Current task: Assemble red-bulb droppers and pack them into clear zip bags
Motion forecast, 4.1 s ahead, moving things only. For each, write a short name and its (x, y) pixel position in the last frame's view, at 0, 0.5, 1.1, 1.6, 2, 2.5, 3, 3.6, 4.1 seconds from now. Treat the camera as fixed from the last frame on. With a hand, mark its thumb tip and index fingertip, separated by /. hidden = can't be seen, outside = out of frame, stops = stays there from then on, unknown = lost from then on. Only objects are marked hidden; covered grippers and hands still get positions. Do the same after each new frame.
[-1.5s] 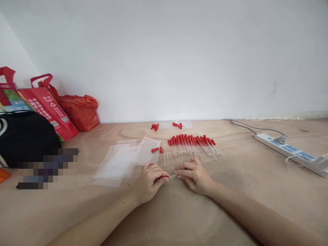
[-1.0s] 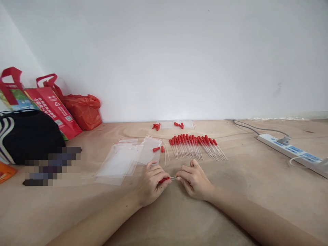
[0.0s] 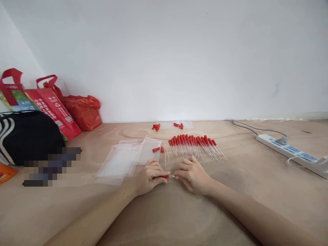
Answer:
red rubber bulb: (165, 176) (197, 136) hidden hidden hidden hidden hidden hidden hidden
clear dropper tube: (173, 176) (201, 142) hidden hidden hidden hidden hidden hidden hidden
red rubber bulb: (156, 150) (156, 150) (156, 150) (154, 147) (166, 167) (165, 168) (167, 174) (164, 180) (168, 165)
clear dropper tube: (168, 154) (168, 154) (168, 154) (167, 153) (185, 160) (175, 168) (174, 173) (173, 178) (176, 167)
left hand: (168, 182)/(171, 174) (161, 172)/(164, 166) (156, 156)/(156, 156) (158, 148)/(156, 149) (165, 168)/(169, 165) (166, 170)/(169, 169) (168, 174)/(169, 177) (170, 179)/(169, 182) (165, 172)/(168, 162)
right hand: (177, 177)/(175, 177) (201, 141)/(201, 141) (170, 150)/(172, 152) (168, 148)/(170, 149) (186, 159)/(185, 162) (182, 170)/(176, 169) (183, 172)/(174, 171) (178, 177)/(176, 181) (183, 168)/(179, 167)

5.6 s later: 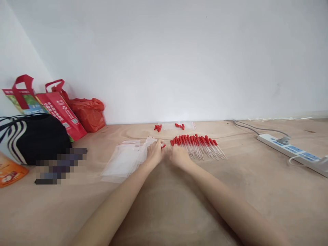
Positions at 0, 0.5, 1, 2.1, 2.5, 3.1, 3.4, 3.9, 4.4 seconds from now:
red rubber bulb: (163, 146) (168, 169) (168, 167) (171, 175) (170, 177) (174, 154) (202, 140) hidden hidden
clear dropper tube: (169, 152) (178, 166) (177, 167) (177, 174) (176, 176) (182, 160) (206, 146) hidden hidden
left hand: (162, 149)/(164, 144) (167, 170)/(170, 170) (167, 169)/(169, 170) (172, 176)/(172, 180) (172, 177)/(172, 181) (164, 168)/(168, 159) (165, 173)/(169, 170) (152, 158)/(153, 155) (127, 158)/(121, 162)
right hand: (175, 154)/(173, 152) (186, 168)/(178, 162) (184, 168)/(178, 168) (184, 173)/(178, 174) (180, 175)/(180, 180) (186, 163)/(184, 163) (203, 144)/(203, 142) (192, 161)/(190, 156) (185, 188)/(177, 171)

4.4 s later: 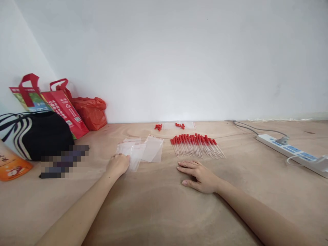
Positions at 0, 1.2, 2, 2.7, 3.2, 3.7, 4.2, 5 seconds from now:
clear zip bag: (123, 158) (175, 173) (178, 172) (178, 173) (179, 174) (180, 173) (180, 175) (181, 172)
red-bulb dropper: hidden hidden hidden (205, 144) (208, 152) (193, 162) (179, 176) (180, 174)
left hand: (128, 155)/(122, 159) (170, 180)/(175, 169) (165, 179)/(170, 167) (165, 183)/(170, 170) (162, 183)/(170, 172) (163, 186)/(172, 169) (165, 187)/(174, 171) (164, 184)/(172, 176)
right hand: (184, 185)/(177, 169) (191, 173)/(189, 176) (194, 163)/(196, 169) (195, 133)/(195, 135) (212, 138)/(211, 143) (202, 155)/(201, 156) (190, 174)/(190, 176) (198, 135)/(198, 135)

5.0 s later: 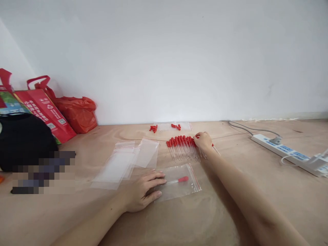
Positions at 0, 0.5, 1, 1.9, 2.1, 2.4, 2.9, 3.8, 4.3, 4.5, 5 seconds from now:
red-bulb dropper: (201, 145) (209, 158) (199, 164) (177, 178) (177, 178) (177, 178) (177, 178) (177, 178) (177, 178) (177, 178) hidden
red-bulb dropper: hidden hidden hidden (202, 142) (207, 145) (204, 161) (181, 173) (176, 174) (176, 174) (176, 174) hidden
red-bulb dropper: hidden hidden hidden hidden hidden hidden hidden (210, 145) (205, 165) (201, 171) (190, 173)
left hand: (160, 194)/(168, 184) (160, 192)/(168, 180) (160, 194)/(167, 177) (160, 195)/(168, 182) (160, 194)/(168, 182) (160, 194)/(168, 178) (160, 194)/(167, 177) (160, 193)/(169, 181) (160, 193)/(171, 189) (160, 193)/(171, 188) (160, 193)/(172, 186)
right hand: (195, 137)/(195, 136) (215, 144)/(217, 147) unknown

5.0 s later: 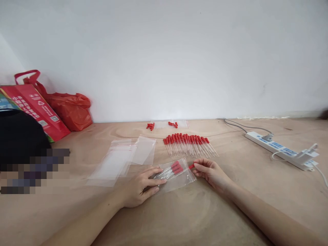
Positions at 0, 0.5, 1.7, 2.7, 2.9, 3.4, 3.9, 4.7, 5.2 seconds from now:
clear zip bag: (174, 176) (175, 177) (176, 177) (174, 178) (174, 177) (172, 178) (167, 186) (92, 163) (98, 164)
red-bulb dropper: (186, 169) (177, 179) (176, 178) hidden hidden hidden hidden hidden hidden
red-bulb dropper: hidden hidden (204, 159) (184, 179) (179, 181) (176, 183) hidden hidden hidden
left hand: (156, 189)/(168, 182) (156, 188)/(168, 184) (155, 190)/(167, 185) (156, 192)/(165, 175) (157, 191)/(166, 176) (157, 192)/(166, 177) (161, 175)/(159, 158) (107, 148)/(103, 148) (138, 141)/(134, 139)
right hand: (195, 165)/(196, 164) (189, 172)/(189, 177) (204, 154)/(207, 144) (189, 177)/(191, 178) (190, 173)/(185, 178) (186, 177)/(190, 180) (183, 169)/(186, 172) (178, 170)/(179, 167) (178, 171)/(178, 170)

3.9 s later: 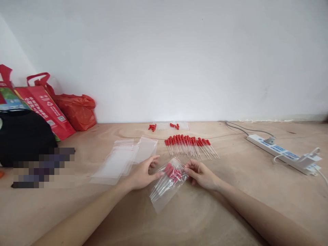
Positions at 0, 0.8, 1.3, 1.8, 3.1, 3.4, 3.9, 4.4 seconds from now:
clear zip bag: (168, 184) (98, 161) (104, 161) stops
clear zip bag: (146, 150) (146, 150) (146, 150) (147, 154) (152, 162) (162, 194) (171, 188) (173, 185)
red-bulb dropper: hidden hidden hidden hidden (209, 148) (214, 148) (215, 145) (199, 159)
left hand: (162, 174)/(161, 158) (110, 147)/(106, 147) (140, 141)/(137, 140) (147, 139)/(143, 137) (156, 140)/(151, 142) (166, 181)/(170, 174) (170, 205)/(178, 188) (166, 201)/(173, 186)
right hand: (183, 169)/(187, 172) (178, 170)/(180, 167) (179, 171)/(179, 170) (179, 171)/(179, 172) (204, 145)/(203, 145) (209, 144)/(209, 144) (211, 138)/(213, 140) (200, 155)/(203, 151)

